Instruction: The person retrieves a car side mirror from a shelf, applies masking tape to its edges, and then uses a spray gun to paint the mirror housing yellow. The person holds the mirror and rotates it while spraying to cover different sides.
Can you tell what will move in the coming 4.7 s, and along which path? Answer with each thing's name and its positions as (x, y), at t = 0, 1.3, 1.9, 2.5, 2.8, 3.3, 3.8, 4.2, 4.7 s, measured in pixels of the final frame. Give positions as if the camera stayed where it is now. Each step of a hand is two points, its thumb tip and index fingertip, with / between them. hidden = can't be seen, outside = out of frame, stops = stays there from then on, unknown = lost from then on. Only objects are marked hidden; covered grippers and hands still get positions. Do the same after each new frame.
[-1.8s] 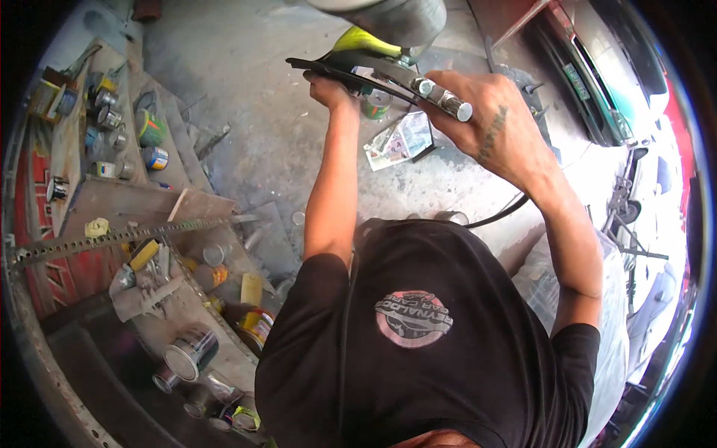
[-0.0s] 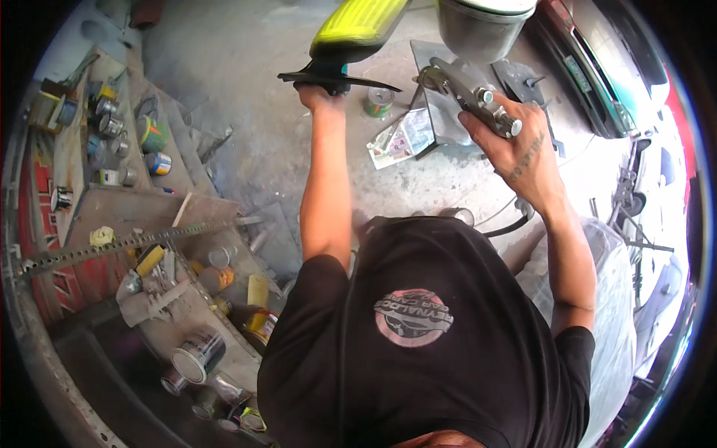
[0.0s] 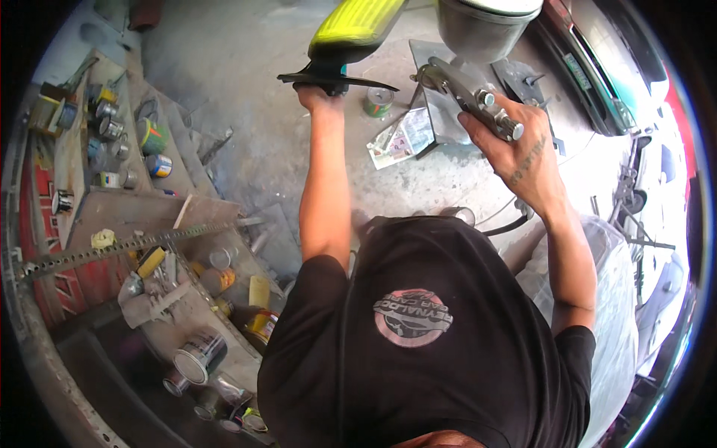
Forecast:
yellow and black car side mirror: (347, 40) (359, 44) (352, 40) (364, 49) (359, 46) (372, 57) (372, 66) (380, 66) (381, 82)
metal spray gun with paint cup: (468, 83) (485, 106) (500, 108) (528, 90) (489, 114) (574, 97) (503, 115) (577, 92) (576, 92)
left hand: (301, 68)/(318, 50) (322, 74)/(337, 64) (349, 80)/(351, 76) (360, 93)/(363, 81) (359, 96)/(360, 92) (346, 76)/(360, 65) (378, 80)/(375, 61) (382, 85)/(377, 66) (389, 98)/(381, 85)
right hand: (470, 124)/(476, 99) (493, 142)/(493, 121) (498, 136)/(495, 126) (523, 112)/(529, 104) (498, 151)/(499, 131) (567, 122)/(563, 117) (520, 165)/(519, 133) (570, 117)/(569, 115) (571, 112)/(571, 118)

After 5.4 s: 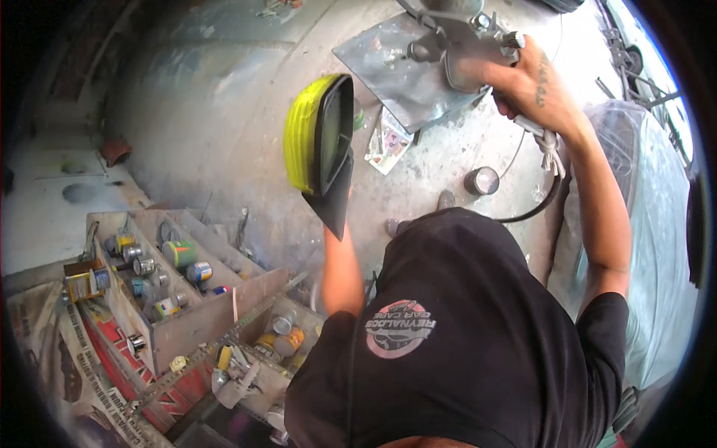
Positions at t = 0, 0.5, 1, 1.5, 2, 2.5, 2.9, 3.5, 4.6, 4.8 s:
yellow and black car side mirror: (322, 143) (307, 106) (296, 89) (301, 78) (293, 68) (295, 71) (313, 74) (321, 80) (312, 88) (311, 91)
metal spray gun with paint cup: (464, 43) (426, 117) (439, 101) (455, 119) (460, 119) (465, 129) (453, 107) (459, 98) (449, 97) (457, 116)
left hand: (340, 158)/(326, 145) (316, 141)/(319, 136) (323, 129)/(328, 127) (320, 119)/(327, 113) (309, 112)/(322, 105) (310, 113)/(324, 104) (333, 104)/(327, 92) (341, 91)/(328, 79) (327, 100)/(316, 84) (323, 106)/(313, 90)
right hand: (470, 66)/(476, 72) (450, 148)/(444, 126) (457, 133)/(456, 116) (476, 154)/(474, 126) (472, 145)/(473, 129) (480, 161)/(473, 149) (465, 148)/(465, 130) (472, 146)/(476, 123) (472, 144)/(474, 106) (478, 153)/(484, 115)

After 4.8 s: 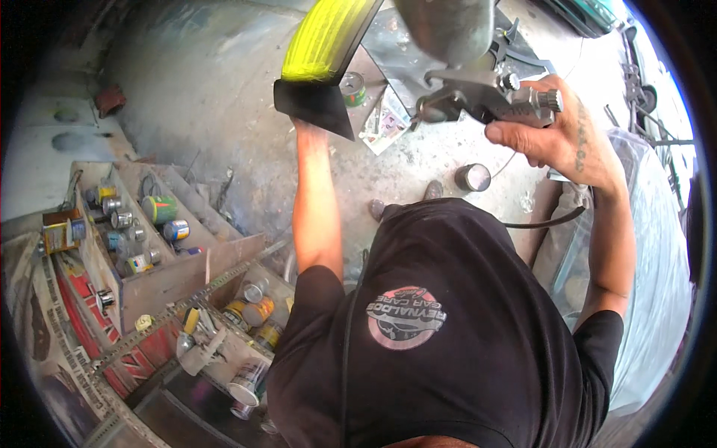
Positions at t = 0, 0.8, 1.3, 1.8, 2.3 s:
yellow and black car side mirror: (324, 50) (331, 57) (338, 47) (332, 73) (355, 90)
metal spray gun with paint cup: (476, 92) (428, 97) (446, 92) (350, 72) (299, 45)
left hand: (333, 67)/(327, 50) (316, 75)/(319, 59) (295, 93)/(306, 73) (299, 97)/(307, 79) (304, 102)/(312, 85)
right hand: (492, 131)/(502, 98) (451, 142)/(447, 114) (453, 140)/(465, 114) (377, 124)/(364, 106) (308, 82)/(322, 63)

